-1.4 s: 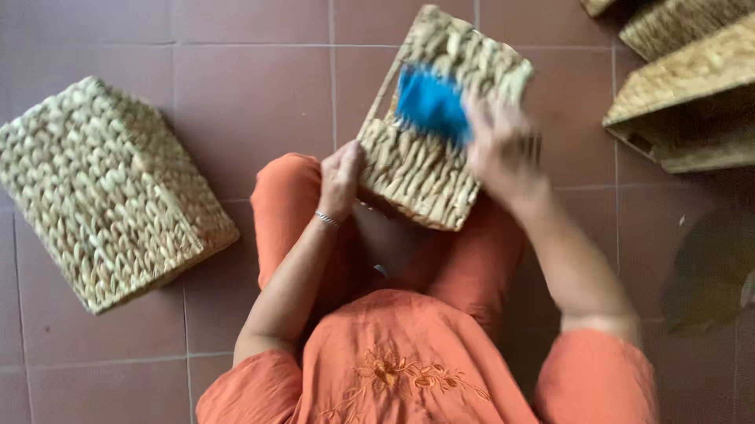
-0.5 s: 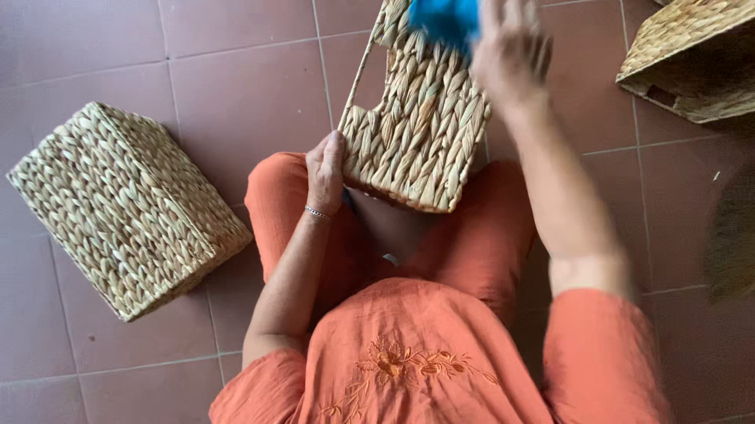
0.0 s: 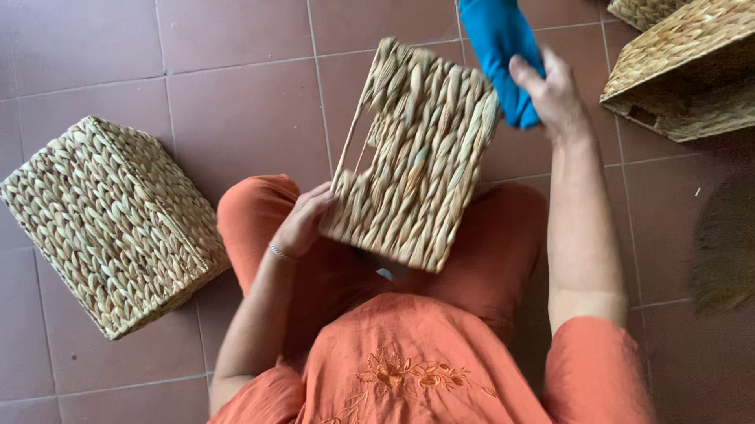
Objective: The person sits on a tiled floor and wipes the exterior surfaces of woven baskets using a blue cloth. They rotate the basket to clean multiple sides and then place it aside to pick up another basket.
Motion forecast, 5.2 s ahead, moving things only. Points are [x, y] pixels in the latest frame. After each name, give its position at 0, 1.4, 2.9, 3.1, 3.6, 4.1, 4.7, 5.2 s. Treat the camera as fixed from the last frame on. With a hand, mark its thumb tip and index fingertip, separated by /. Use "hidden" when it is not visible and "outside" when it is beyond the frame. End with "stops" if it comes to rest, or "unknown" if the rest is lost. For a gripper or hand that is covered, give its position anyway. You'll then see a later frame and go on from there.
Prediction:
blue cloth: [504, 53] [387, 160] [378, 173] [443, 123] [363, 202] [401, 131] [478, 54] [350, 234]
woven basket with handle slots: [413, 153] [428, 142] [431, 143] [427, 145] [428, 142] [423, 146] [416, 139] [425, 142]
left hand: [330, 186]/[346, 187] [324, 173]/[330, 175] [324, 179]/[324, 184] [326, 177]/[328, 183] [326, 172]/[323, 185] [326, 172]/[321, 190] [331, 168]/[333, 176] [327, 166]/[336, 178]
right hand: [512, 61]/[508, 45] [421, 164]/[423, 159] [399, 192]/[397, 166] [447, 146]/[462, 120] [396, 198]/[385, 192] [417, 153]/[420, 138] [479, 63]/[490, 41] [386, 232]/[372, 223]

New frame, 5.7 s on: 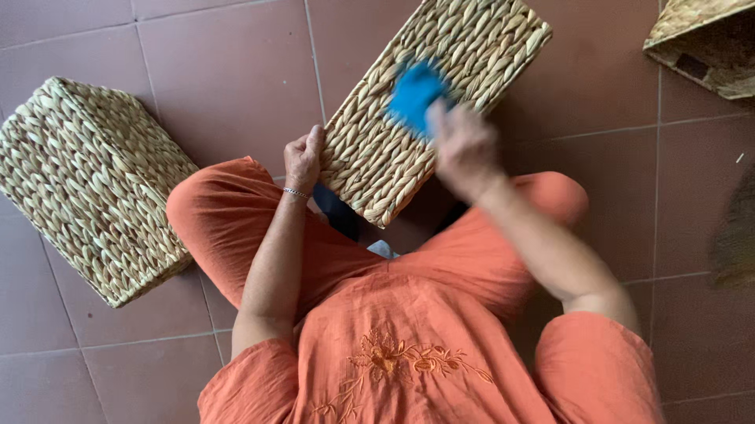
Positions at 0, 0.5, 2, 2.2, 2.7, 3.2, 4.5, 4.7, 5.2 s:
blue cloth: [419, 98] [493, 37] [424, 132] [383, 188] outside [396, 83] [520, 23] [495, 26] outside
woven basket with handle slots: [431, 106] [424, 105] [417, 40] [428, 68] [420, 77] [433, 58] [41, 146] outside [61, 264]
left hand: [319, 125]/[331, 139] [317, 125]/[327, 136] [302, 105]/[316, 93] [326, 112]/[338, 103] [336, 99]/[348, 118] [354, 83]/[370, 99] unknown
right hand: [437, 125]/[438, 108] [508, 50]/[512, 43] [432, 160]/[461, 123] [407, 214]/[408, 174] outside [442, 99]/[440, 66] [520, 12]/[526, 5] [490, 18]/[500, 5] outside

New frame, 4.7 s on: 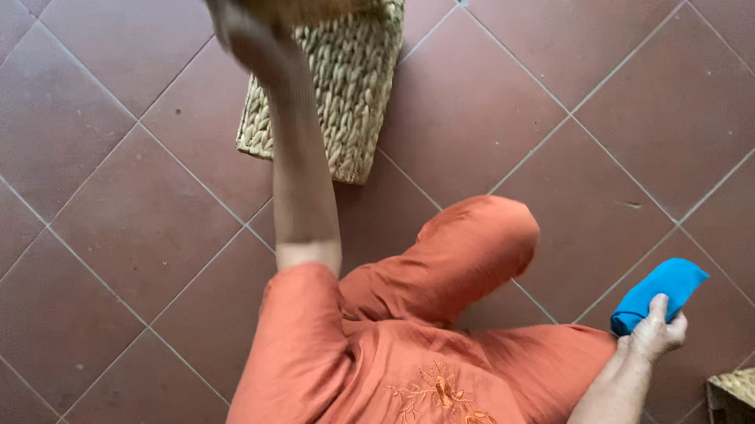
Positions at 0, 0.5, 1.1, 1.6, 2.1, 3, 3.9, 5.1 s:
blue cloth: [658, 294] [676, 193] [317, 133] [328, 143] [322, 158] [392, 107] [586, 194] outside
woven basket with handle slots: [319, 9] [237, 96] [275, 104] [281, 93] [276, 88] [295, 49] stops
woven basket with handle slots: [734, 398] [734, 398] [734, 398] [734, 398] [734, 398] [734, 398] [734, 398] outside
left hand: outside [289, 176]/[292, 157] [349, 196]/[355, 179] [182, 162]/[199, 144] [176, 139]/[173, 111] [185, 155]/[196, 144] [336, 199]/[343, 199] [446, 76]/[449, 80]
right hand: [664, 290]/[675, 288] [691, 201]/[697, 192] [328, 158]/[339, 126] [343, 162]/[342, 132] [341, 180]/[343, 145] [400, 120]/[399, 104] [607, 212]/[574, 186] outside

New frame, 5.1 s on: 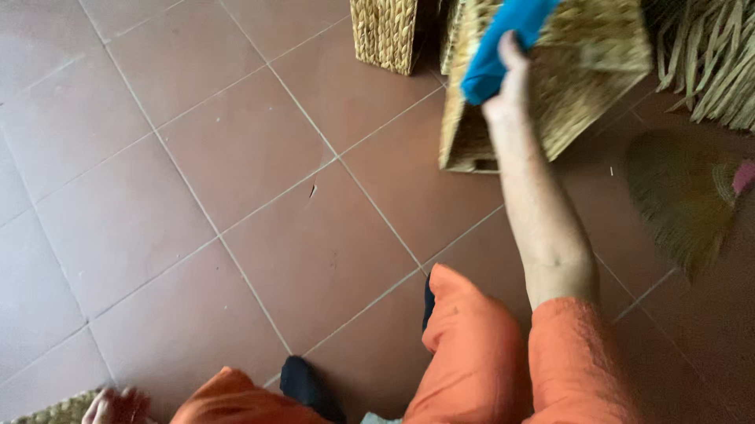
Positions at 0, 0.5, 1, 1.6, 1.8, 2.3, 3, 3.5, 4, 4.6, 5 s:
blue cloth: [505, 41] [277, 193] [148, 312] [239, 248] [200, 358] [213, 201] [201, 194] [180, 295] [187, 357] [247, 173] [244, 209]
woven basket with handle slots: [543, 82] [279, 247] [162, 347] outside [108, 370] [130, 359] [130, 337] [130, 331] [118, 325] [151, 329] [87, 409]
left hand: [105, 363]/[114, 356] [313, 320]/[312, 301] [293, 244]/[300, 229] [178, 324]/[173, 304] [185, 321]/[184, 300] [203, 342]/[203, 320] [208, 332]/[219, 308] [179, 353]/[193, 331] [174, 350]/[185, 333] [215, 350]/[221, 332] [151, 307]/[176, 288]
right hand: [510, 31]/[501, 25] [278, 196]/[268, 192] [138, 318]/[139, 320] [251, 264]/[240, 222] [257, 349]/[217, 333] [225, 199]/[215, 192] [204, 189]/[194, 173] [226, 266]/[208, 269] [237, 341]/[203, 337] [244, 166]/[231, 145] [249, 210]/[243, 193]

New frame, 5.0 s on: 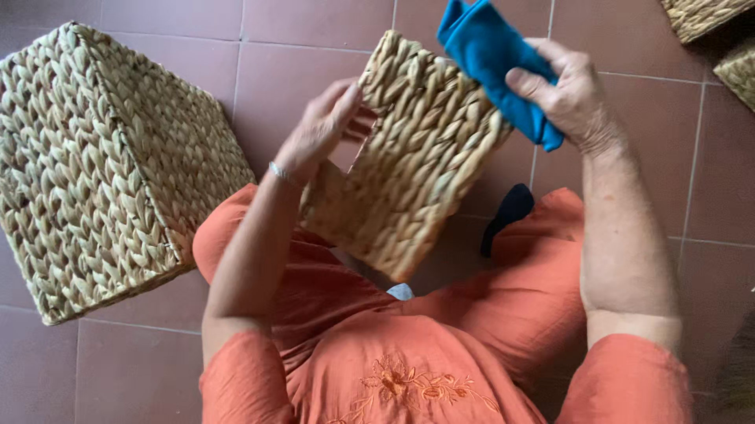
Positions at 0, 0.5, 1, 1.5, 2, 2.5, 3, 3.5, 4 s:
blue cloth: [498, 68] [539, 87] [397, 227] [472, 99] [399, 201] [382, 243] [488, 97] [416, 155] [407, 184]
woven basket with handle slots: [403, 159] [434, 167] [453, 140] [454, 151] [451, 161] [454, 151] [448, 161] [451, 158] [449, 164]
left hand: [356, 90]/[369, 88] [373, 126]/[379, 128] [354, 218]/[359, 210] [369, 190]/[379, 197] [369, 187]/[379, 200] [380, 178]/[395, 182] [382, 174]/[397, 180] [379, 172]/[391, 182] [374, 178]/[386, 188]
right hand: [510, 74]/[507, 51] [538, 94]/[547, 62] [424, 247]/[411, 219] [479, 118]/[488, 98] [439, 195]/[435, 198] [411, 252]/[401, 241] [506, 113]/[505, 97] [445, 156]/[439, 151] [433, 197]/[430, 195]

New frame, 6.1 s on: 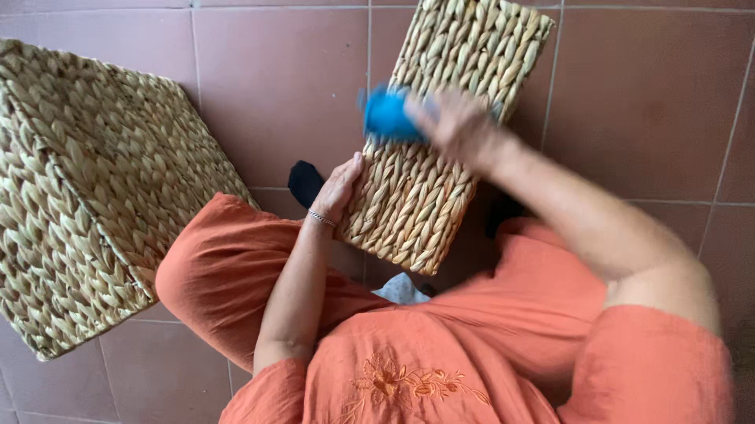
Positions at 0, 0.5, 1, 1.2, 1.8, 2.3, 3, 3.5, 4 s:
blue cloth: [393, 114] [422, 116] [446, 119] [479, 79] [468, 75] [387, 204] [428, 87] [414, 160] [569, 13]
woven basket with handle slots: [442, 132] [442, 134] [433, 143] [433, 135] [435, 136] [445, 133] [441, 129] [437, 132] [427, 128]
left hand: [358, 157]/[377, 165] [361, 154]/[380, 158] [363, 144]/[381, 148] [360, 141]/[378, 144] [358, 148]/[378, 150] [357, 151]/[379, 154] [358, 152]/[376, 155] [358, 145]/[376, 146] [358, 91]/[360, 85]
right hand: [431, 110]/[419, 102] [449, 135]/[445, 116] [482, 132]/[477, 122] [494, 108]/[494, 87] [511, 88]/[496, 67] [421, 207]/[408, 190] [456, 104]/[455, 84] [455, 162]/[454, 162] [573, 0]/outside

